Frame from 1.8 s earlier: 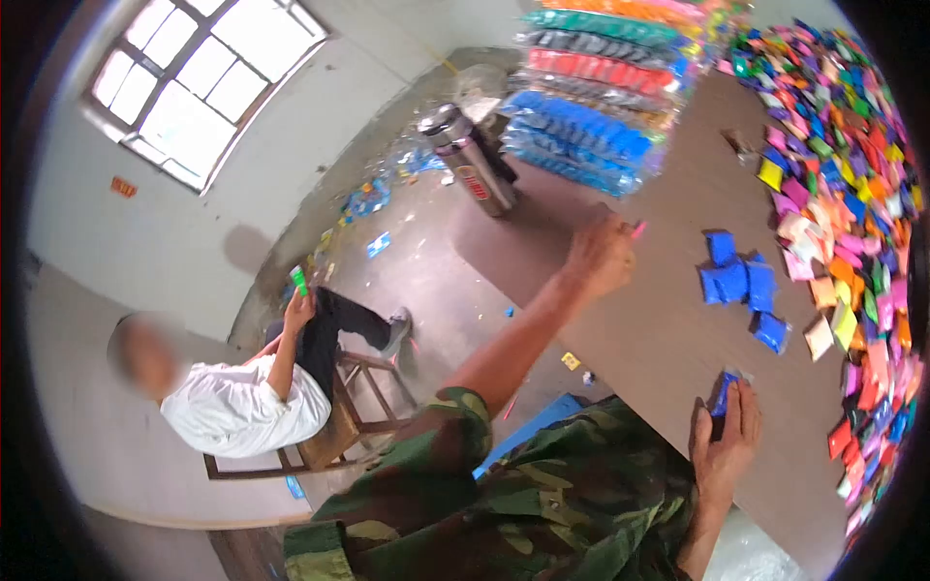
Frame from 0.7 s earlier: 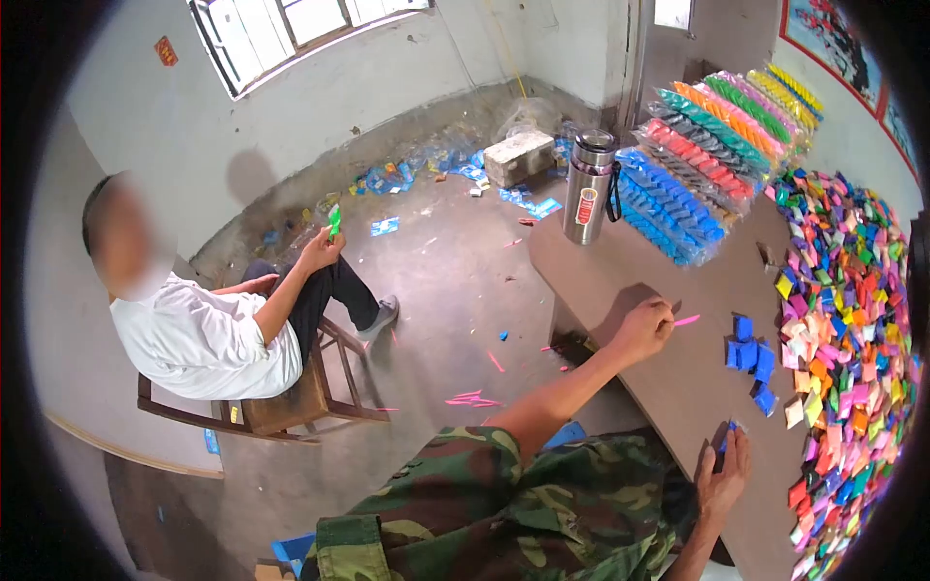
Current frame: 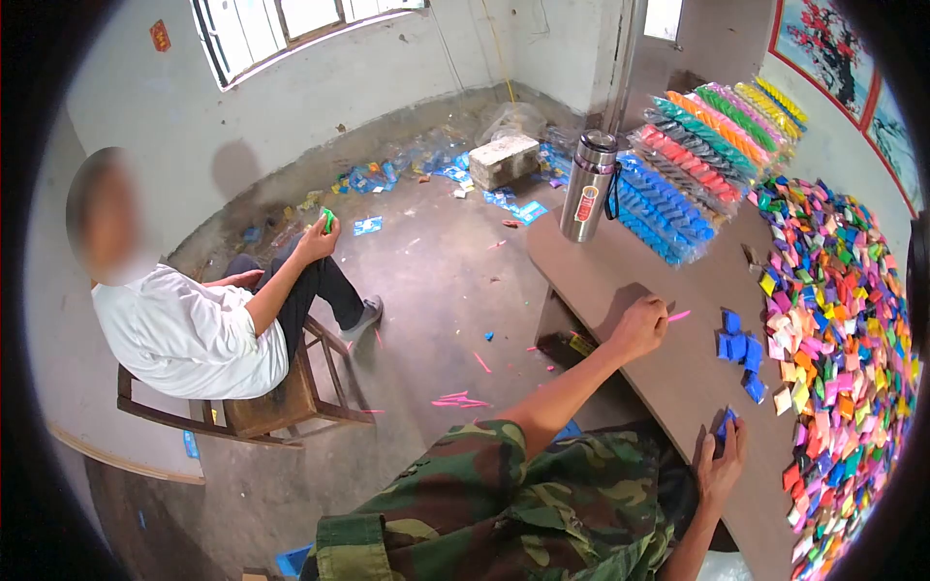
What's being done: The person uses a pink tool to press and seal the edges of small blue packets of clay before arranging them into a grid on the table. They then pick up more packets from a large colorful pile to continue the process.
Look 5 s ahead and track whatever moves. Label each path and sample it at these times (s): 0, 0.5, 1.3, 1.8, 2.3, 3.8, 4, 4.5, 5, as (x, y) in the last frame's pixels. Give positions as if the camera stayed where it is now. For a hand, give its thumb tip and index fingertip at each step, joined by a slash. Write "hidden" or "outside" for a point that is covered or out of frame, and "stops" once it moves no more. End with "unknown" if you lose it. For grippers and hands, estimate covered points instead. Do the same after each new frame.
pink plastic tool: (677, 317) (679, 313) (725, 420) (724, 398) (735, 422) (721, 409) (724, 425) (714, 429) (700, 410)
left hand: (660, 319)/(660, 318) (666, 317)/(666, 315) (715, 415)/(718, 411) (714, 397)/(713, 394) (728, 414)/(729, 412) (712, 411)/(711, 409) (715, 425)/(716, 423) (704, 426)/(706, 424) (689, 410)/(689, 409)

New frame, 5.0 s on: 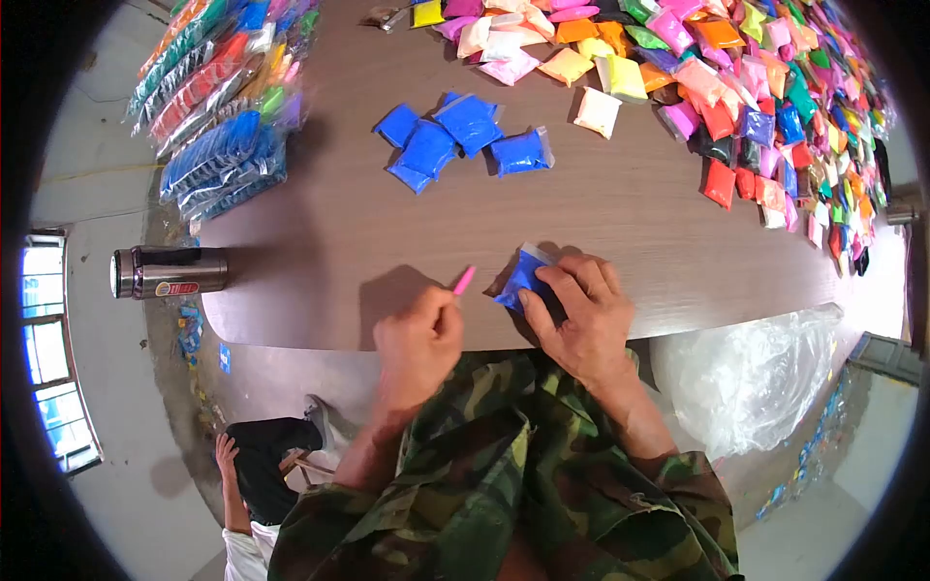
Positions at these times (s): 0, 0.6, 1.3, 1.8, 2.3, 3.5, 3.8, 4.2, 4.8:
pink plastic tool: (464, 282) (406, 242) stops
blue clay packet: (525, 279) (624, 209) (631, 176) stops
blue clay packet: (522, 153) (522, 153) (522, 153) (522, 153) (522, 153) (514, 212) (516, 210) (512, 206) (522, 205)
left hand: (448, 301)/(445, 303) (402, 264)/(400, 266) stops
right hand: (531, 295)/(546, 274) (634, 245)/(616, 212) (605, 225)/(634, 172) (603, 222)/(630, 169) (550, 215)/(565, 146) (478, 282)/(500, 206) (485, 281)/(502, 206) (487, 269)/(500, 198) (521, 204)/(522, 188)

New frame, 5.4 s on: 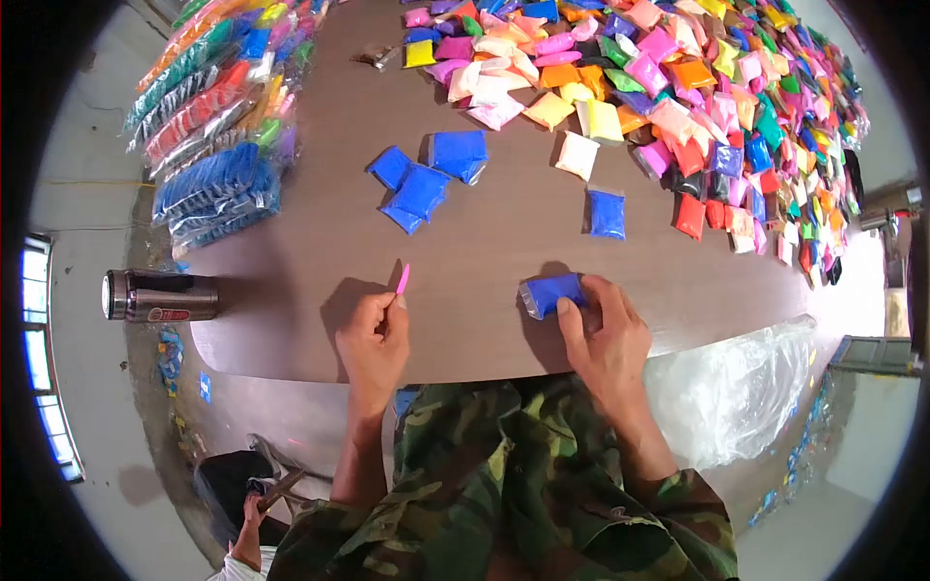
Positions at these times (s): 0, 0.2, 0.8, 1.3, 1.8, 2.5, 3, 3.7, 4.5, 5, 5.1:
pink plastic tool: (403, 280) (402, 281) (488, 306) (507, 289) (539, 276) (512, 291) (510, 298) (472, 280) stops
blue clay packet: (554, 295) (553, 303) (546, 304) (550, 306) (550, 305) (550, 309) (550, 307) (575, 202) (571, 204) stops
left hand: (397, 299)/(395, 302) (398, 300)/(394, 299) (476, 322)/(474, 318) (494, 306)/(496, 301) (523, 290)/(524, 287) (499, 307)/(498, 301) (495, 313)/(494, 309) (465, 298)/(462, 292) stops
right hand: (569, 305)/(583, 289) (569, 322)/(574, 294) (532, 348)/(545, 301) (540, 337)/(544, 303) (546, 333)/(554, 307) (546, 332)/(554, 308) (548, 332)/(558, 309) (558, 229)/(582, 198) (542, 246)/(574, 195) stops

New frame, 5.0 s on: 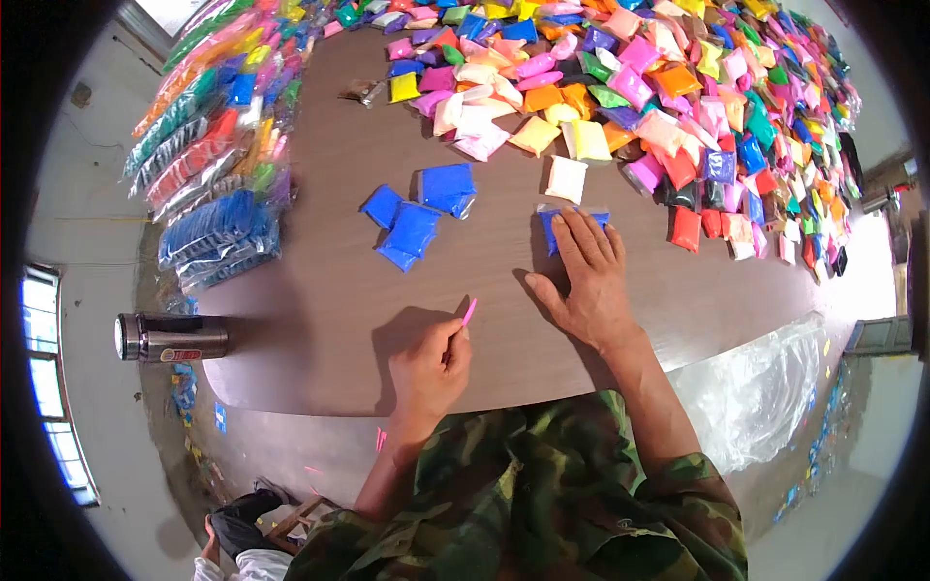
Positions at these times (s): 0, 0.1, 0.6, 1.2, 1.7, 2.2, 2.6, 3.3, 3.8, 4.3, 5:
pink plastic tool: (468, 312) (468, 313) (403, 296) (424, 300) (481, 323) (503, 318) (525, 309) (480, 314) (506, 347) (468, 335) (465, 340)
blue clay packet: (413, 231) (413, 231) (407, 240) (511, 326) (511, 331) (513, 336) (519, 336) (516, 338) stops
left hand: (462, 332)/(458, 326) (461, 332)/(458, 326) (402, 317)/(403, 317) (422, 319)/(421, 318) (466, 338)/(467, 324) (482, 331)/(485, 321) (502, 325)/(507, 317) (467, 331)/(467, 325) (486, 362)/(492, 355) (460, 356)/(460, 351) (457, 360)/(456, 359)
right hand: (532, 278)/(558, 220) (533, 277)/(558, 219) (420, 271)/(408, 228) (522, 361)/(509, 329) (499, 380)/(507, 334) (510, 372)/(512, 344) (512, 372)/(514, 346) (516, 366)/(519, 346) stops

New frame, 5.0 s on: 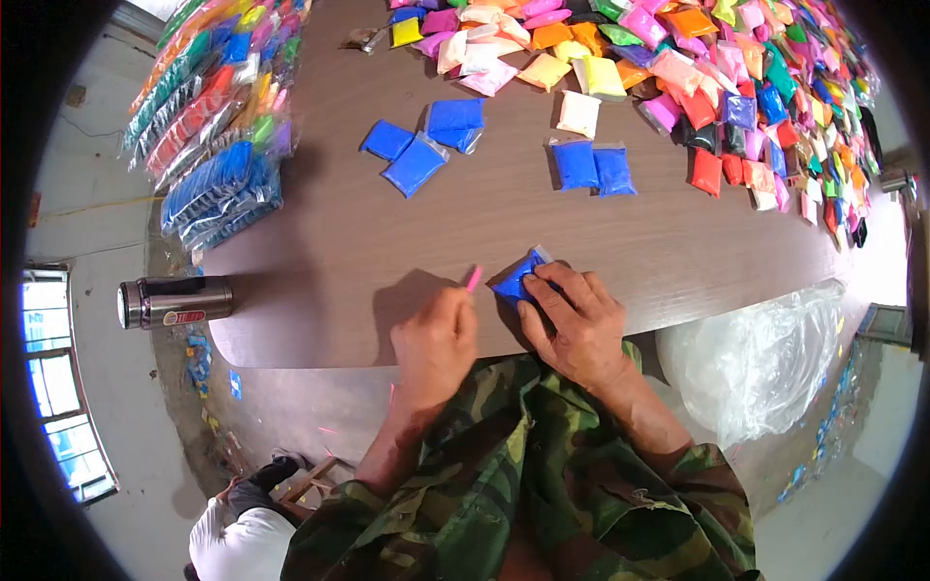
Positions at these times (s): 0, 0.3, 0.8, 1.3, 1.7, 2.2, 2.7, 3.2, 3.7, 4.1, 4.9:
pink plastic tool: (474, 280) (503, 290) (515, 298) (472, 283) (496, 304) (473, 285) (414, 267) (417, 269) (418, 269) (417, 265) (394, 269)
blue clay packet: (523, 279) (527, 281) (525, 286) (524, 285) (524, 282) (519, 278) (518, 262) (521, 172) stops
blue clay packet: (456, 119) (456, 119) (456, 119) (456, 119) (456, 119) (456, 119) (456, 119) (456, 119) (456, 119) (453, 120) (505, 211)
left hand: (465, 302)/(464, 300) (487, 306)/(484, 302) (497, 314)/(497, 309) (466, 304)/(464, 304) (480, 323)/(479, 320) (464, 303)/(463, 305) (413, 285)/(410, 287) (414, 289)/(410, 285) (418, 289)/(411, 285) (420, 288)/(412, 280) (399, 292)/(396, 294)
right hand: (528, 306)/(535, 282) (531, 304)/(534, 281) (530, 309)/(538, 284) (531, 303)/(539, 283) (532, 305)/(538, 285) (531, 304)/(536, 287) (522, 303)/(514, 278) (538, 201)/(523, 180) (534, 197)/(523, 172) (468, 126)/(447, 96) (520, 221)/(507, 195)

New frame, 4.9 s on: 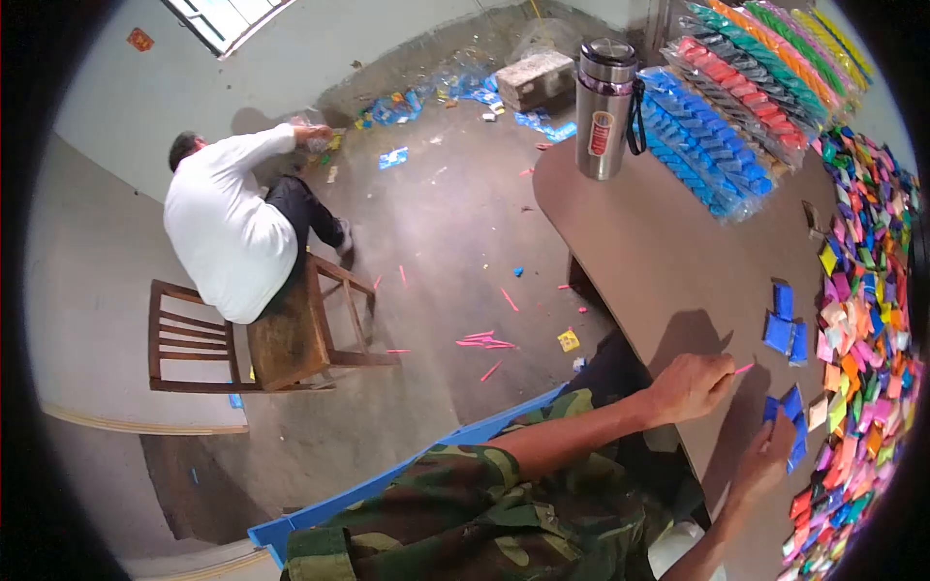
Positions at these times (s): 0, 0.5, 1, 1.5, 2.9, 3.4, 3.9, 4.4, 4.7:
pink plastic tool: (743, 369) (742, 370) (740, 375) (739, 381) (738, 422) (748, 401) (752, 421) (736, 410) (725, 404)
blue clay packet: (773, 413) (739, 420) (737, 423) (742, 421) (745, 438) (742, 433) (744, 436) (736, 438) (736, 436)
left hand: (726, 378)/(721, 374) (728, 379)/(721, 376) (725, 383)/(718, 378) (727, 385)/(728, 380) (732, 412)/(723, 406) (740, 401)/(732, 399) (745, 415)/(740, 411) (725, 408)/(723, 407) (714, 405)/(712, 406)
right hand: (772, 425)/(783, 410) (711, 446)/(740, 422) (691, 444)/(740, 419) (700, 445)/(747, 422) (730, 448)/(745, 431) (719, 449)/(742, 439) (720, 454)/(742, 443) (721, 453)/(739, 444) (728, 452)/(741, 444)

